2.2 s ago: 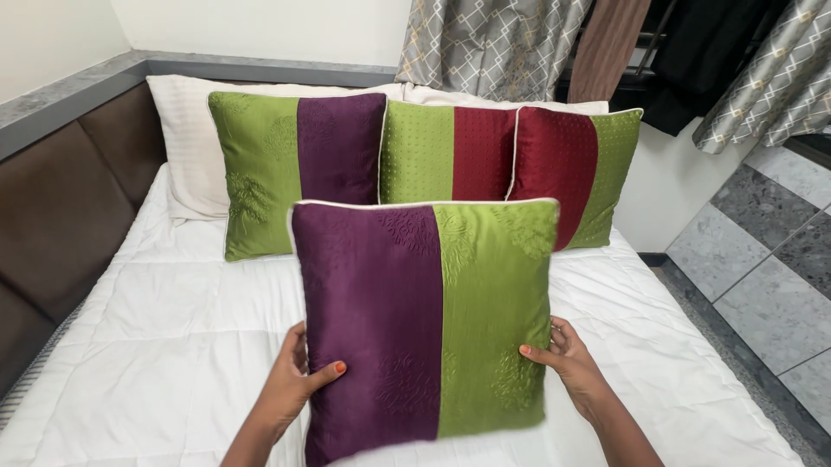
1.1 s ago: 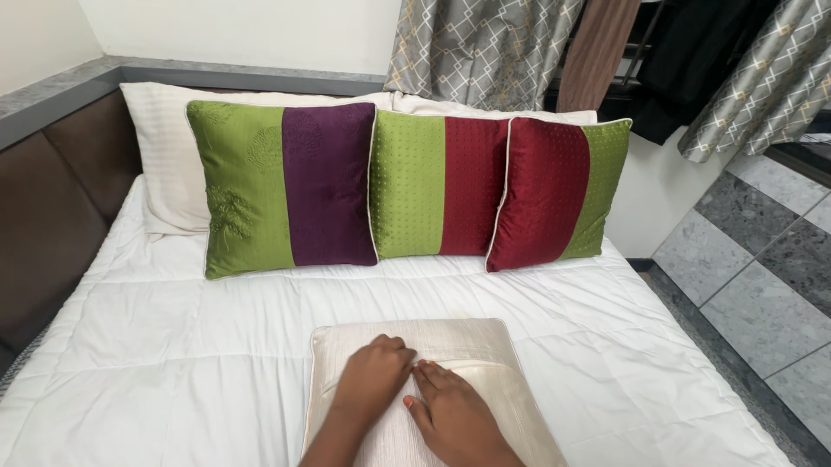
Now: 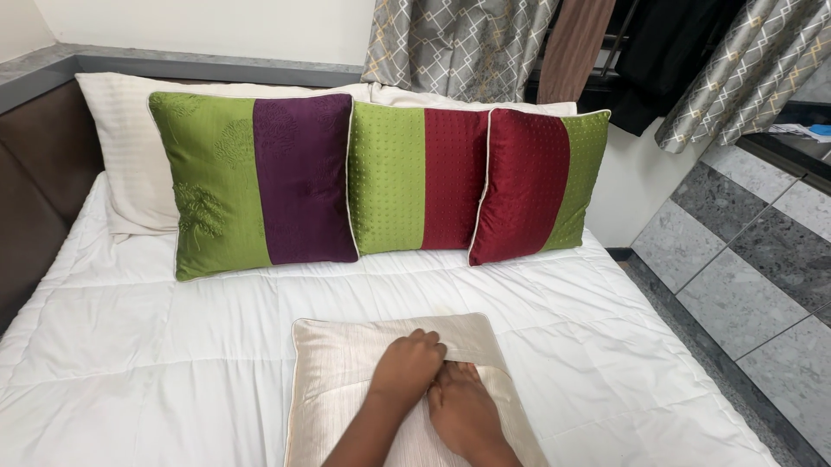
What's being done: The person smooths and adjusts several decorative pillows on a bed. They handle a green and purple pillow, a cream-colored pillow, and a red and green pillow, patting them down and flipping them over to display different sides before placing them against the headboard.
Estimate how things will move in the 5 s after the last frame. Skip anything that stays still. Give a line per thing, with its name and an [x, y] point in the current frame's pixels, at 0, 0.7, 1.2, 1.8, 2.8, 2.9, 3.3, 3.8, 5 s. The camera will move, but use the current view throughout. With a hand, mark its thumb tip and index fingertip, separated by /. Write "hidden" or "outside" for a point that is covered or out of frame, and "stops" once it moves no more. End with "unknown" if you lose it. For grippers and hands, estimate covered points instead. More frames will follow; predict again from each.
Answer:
purple and green cushion with cream back: [403, 409] [409, 436] [400, 436] [399, 443] [398, 439] [399, 437] [411, 431] [407, 430] [404, 438]
left hand: [427, 362]/[430, 360] [446, 371]/[446, 374] [470, 363]/[471, 369] [368, 373]/[378, 359] [314, 397]/[318, 383] [306, 395]/[305, 388] [293, 419]/[299, 413] [350, 373]/[352, 360] [411, 390]/[416, 390]
right hand: [435, 383]/[438, 371] [418, 400]/[428, 380] [419, 379]/[428, 375] [379, 394]/[388, 407] [327, 399]/[343, 420] [315, 397]/[328, 416] [299, 400]/[323, 378] [366, 369]/[379, 387] [417, 384]/[424, 384]

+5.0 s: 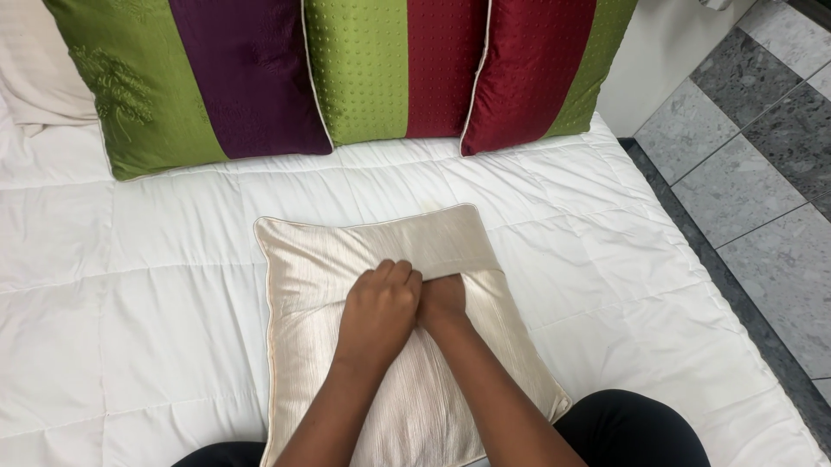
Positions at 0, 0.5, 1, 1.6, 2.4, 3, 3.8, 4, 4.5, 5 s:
purple and green cushion with cream back: [396, 335] [391, 330] [389, 321] [388, 314] [397, 305] [407, 313] [395, 322] [393, 321] [386, 321] [382, 329]
left hand: [403, 291]/[408, 291] [457, 305]/[459, 284] [474, 277]/[463, 283] [456, 272]/[446, 280] [462, 251]/[453, 260] [450, 316]/[433, 287] [309, 297]/[317, 283] [298, 297]/[303, 290] [306, 290]/[309, 287] [308, 299]/[318, 294]
right hand: [409, 285]/[415, 285] [463, 264]/[460, 243] [479, 255]/[461, 245] [483, 248]/[465, 236] [482, 248]/[462, 235] [474, 242]/[463, 236] [318, 303]/[331, 307] [313, 306]/[329, 318] [317, 303]/[331, 312] [367, 274]/[384, 263]

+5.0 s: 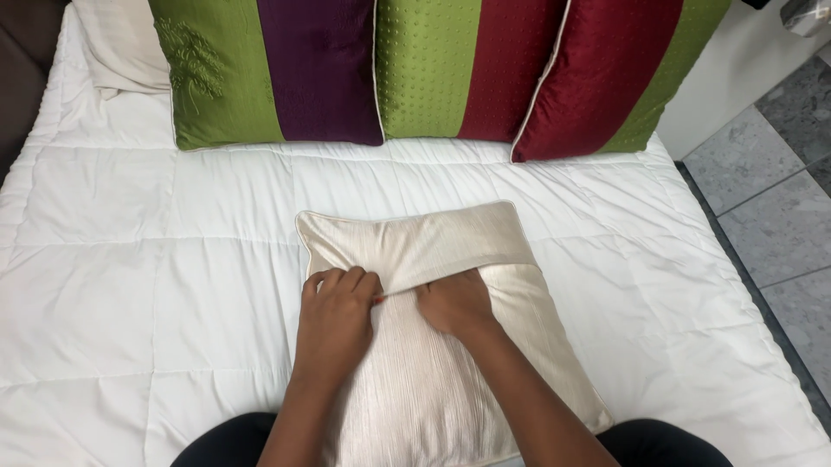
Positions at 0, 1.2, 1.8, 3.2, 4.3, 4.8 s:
purple and green cushion with cream back: [431, 335] [432, 330] [427, 335] [424, 305] [333, 273] [125, 57]
left hand: [364, 297]/[374, 293] [508, 275]/[508, 272] [492, 271]/[489, 255] [326, 287]/[303, 306] unknown
right hand: [417, 277]/[432, 266] [440, 294]/[469, 298] [432, 307]/[463, 268] [538, 265]/[529, 280] [434, 292]/[454, 263] [204, 124]/[254, 83]

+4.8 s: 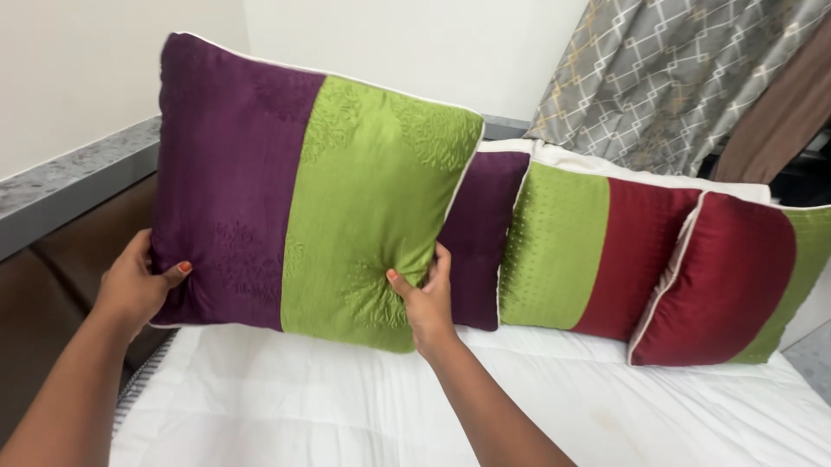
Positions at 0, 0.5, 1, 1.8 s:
purple and green cushion with cream back: [305, 205] [266, 213] [254, 224] [254, 224]
left hand: [192, 267]/[172, 237] [181, 269]/[156, 250] [224, 313]/[222, 298] [442, 380]/[437, 351]
right hand: [389, 274]/[426, 244] [352, 254]/[384, 228] [431, 265]/[443, 261] [591, 328]/[600, 332]

